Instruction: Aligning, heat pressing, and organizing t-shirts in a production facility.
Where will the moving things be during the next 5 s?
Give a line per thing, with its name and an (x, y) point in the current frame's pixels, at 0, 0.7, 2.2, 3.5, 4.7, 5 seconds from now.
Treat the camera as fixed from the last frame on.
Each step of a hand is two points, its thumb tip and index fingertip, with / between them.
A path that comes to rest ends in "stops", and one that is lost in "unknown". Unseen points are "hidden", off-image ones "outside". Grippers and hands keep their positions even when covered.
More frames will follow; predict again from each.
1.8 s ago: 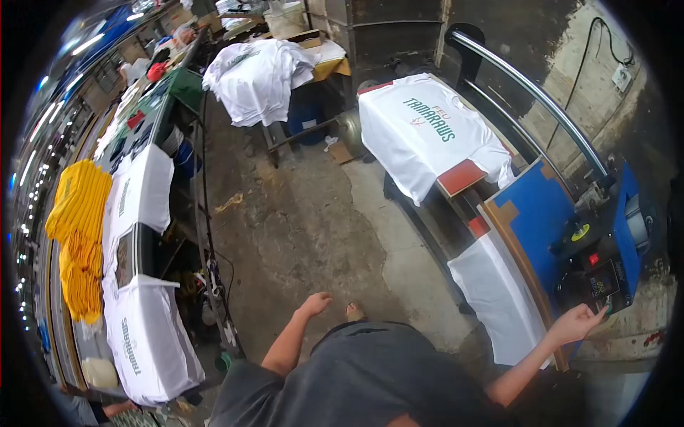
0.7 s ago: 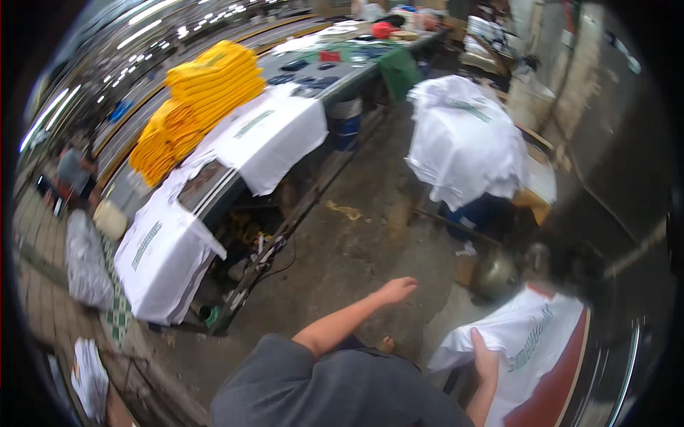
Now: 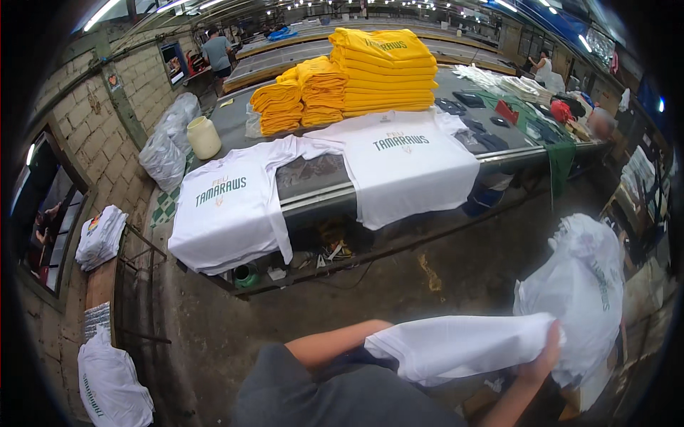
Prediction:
white FEU Tamaraws t-shirt: (465, 347) (420, 165) (405, 166) stops
left hand: (410, 350)/(411, 353) (293, 137)/(312, 131) (374, 207)/(371, 216) (320, 146)/(312, 144) (382, 220)/(393, 208) (375, 249)/(376, 243)
right hand: (557, 324)/(545, 316) (556, 144)/(549, 139) (471, 171)/(476, 175) (454, 125)/(461, 121) (427, 254)/(428, 252) (433, 296)/(434, 294)

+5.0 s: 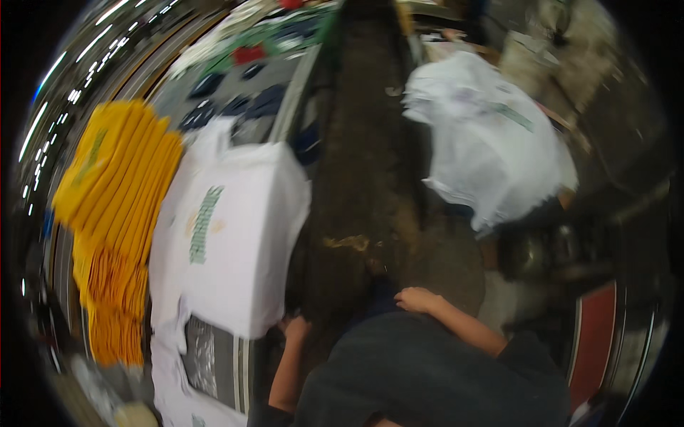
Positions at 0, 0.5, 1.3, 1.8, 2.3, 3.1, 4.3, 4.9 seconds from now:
white FEU Tamaraws t-shirt: (494, 137) (494, 137) (497, 149) (526, 183) (535, 221) (573, 342) (592, 348) (583, 346)
left hand: (311, 322)/(303, 314) (404, 193)/(402, 193) (472, 130)/(466, 137) (541, 192)/(548, 198) (544, 136)/(552, 143) (600, 218)/(604, 222) (633, 268)/(636, 262) (586, 299)/(587, 295)
right hand: (400, 306)/(396, 299) (455, 268)/(451, 260) (510, 259)/(508, 256) (561, 184)/(573, 167) (590, 282)/(592, 282) outside unknown

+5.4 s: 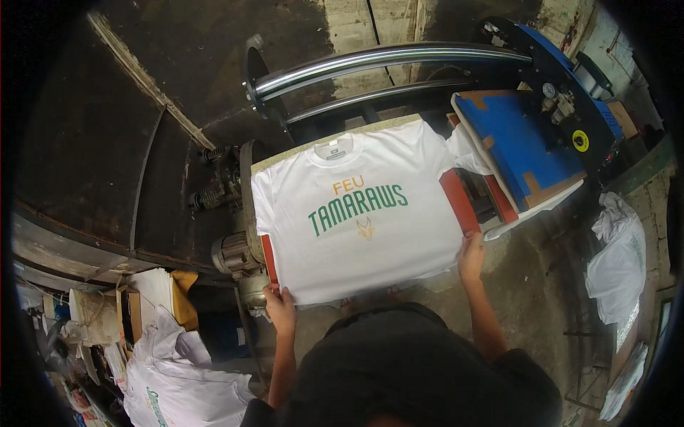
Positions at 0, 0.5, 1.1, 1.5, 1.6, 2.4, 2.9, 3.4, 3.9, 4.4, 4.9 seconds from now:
white FEU Tamaraws t-shirt: (361, 219) (367, 274) stops
blue sliding heat press head: (545, 126) (545, 126) (542, 129) (533, 124) (529, 126) (436, 141) (363, 171) (356, 182) stops
left hand: (283, 290)/(275, 287) (294, 279)/(278, 265) (305, 277)/(289, 264) (290, 310)/(272, 301) (288, 322)/(270, 315) (296, 366)/(298, 364) (307, 388)/(306, 386) (308, 397)/(308, 396) (308, 387)/(309, 385) (349, 377)/(349, 375) (379, 359)/(376, 358)
right hand: (466, 238)/(470, 236) (562, 222)/(574, 209) (592, 185)/(598, 172) (588, 189)/(593, 178) (583, 190)/(591, 181) (529, 226)/(523, 232) (445, 262)/(443, 266) (435, 259)/(472, 219) (436, 274)/(468, 229) (480, 390)/(482, 380) (497, 369)/(496, 363)

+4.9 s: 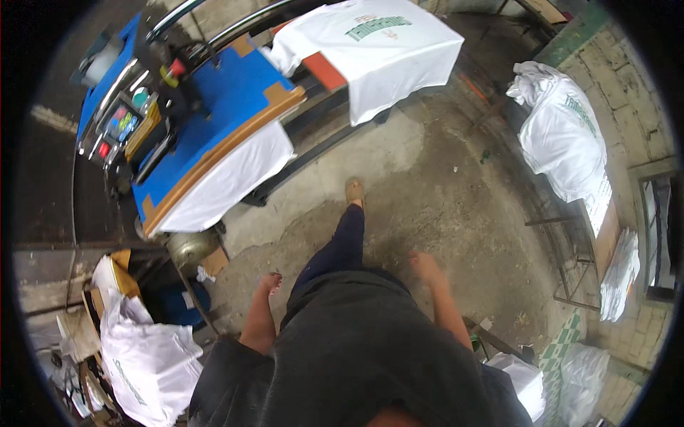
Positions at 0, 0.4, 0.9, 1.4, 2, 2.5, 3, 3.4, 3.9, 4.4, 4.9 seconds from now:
white FEU Tamaraws t-shirt: (379, 45) (379, 45) (389, 36) (396, 93) (459, 359) (529, 417) outside outside outside outside outside
left hand: (281, 275)/(282, 276) (331, 158)/(326, 154) (421, 66)/(419, 78) (419, 38)/(418, 51) outside (586, 392)/(580, 400) (602, 379)/(595, 392) (609, 393)/(599, 408) unknown
right hand: (411, 261)/(411, 255) (425, 236)/(425, 234) (471, 147)/(468, 149) (416, 87)/(411, 95) (297, 144)/(284, 181) outside outside outside unknown

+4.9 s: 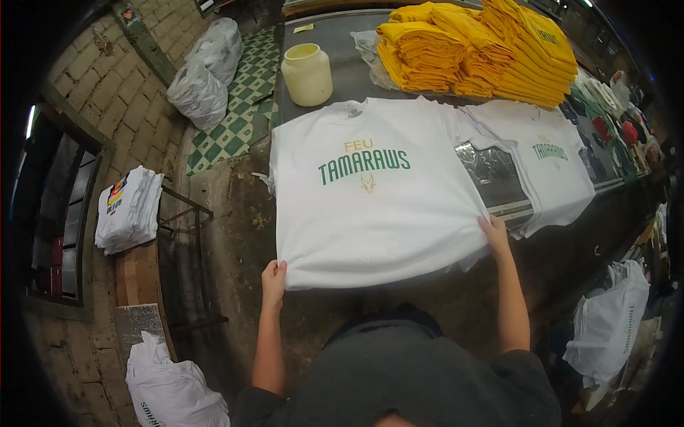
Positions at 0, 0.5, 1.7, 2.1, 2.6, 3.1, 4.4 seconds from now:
white FEU Tamaraws t-shirt: (369, 192) (390, 96) (544, 143) (522, 172) stops
stack of white printed t-shirts: (380, 218) (380, 218) (380, 218) (380, 218) (380, 218) (380, 218) (373, 203)
left hand: (285, 263)/(287, 267) (160, 149)/(169, 136) (477, 113)/(462, 112) (468, 210)/(461, 206) (445, 223)/(439, 218) (300, 274)/(281, 283) (300, 269)/(304, 261)
right hand: (479, 219)/(476, 219) (554, 108)/(544, 100) (617, 184)/(614, 181) (558, 232)/(555, 233) (506, 225)/(506, 227) (462, 257)/(461, 241) (448, 241)/(450, 238)

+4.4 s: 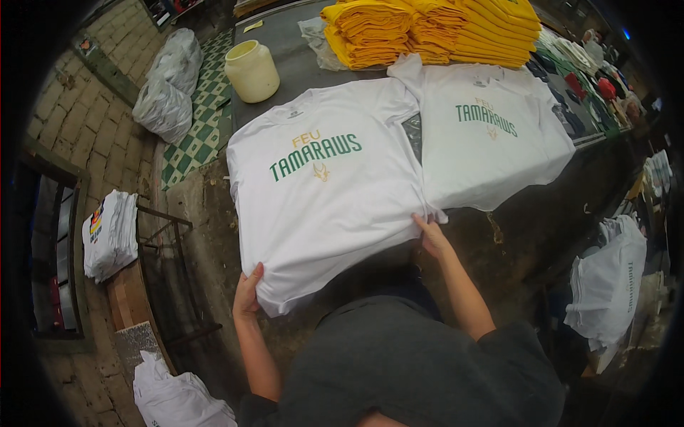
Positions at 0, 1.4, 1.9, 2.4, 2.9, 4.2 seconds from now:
stack of white printed t-shirts: (324, 187) (479, 111) (519, 63) (486, 143) (482, 140) (479, 142)
left hand: (259, 265)/(265, 257) outside outside/(456, 3) (430, 171)/(427, 174) (427, 153)/(412, 154) (445, 83)/(443, 73)
right hand: (415, 216)/(420, 212) (619, 57)/(610, 58) (611, 86)/(603, 87) (543, 196)/(537, 198) (545, 183)/(549, 182) (516, 111)/(516, 107)

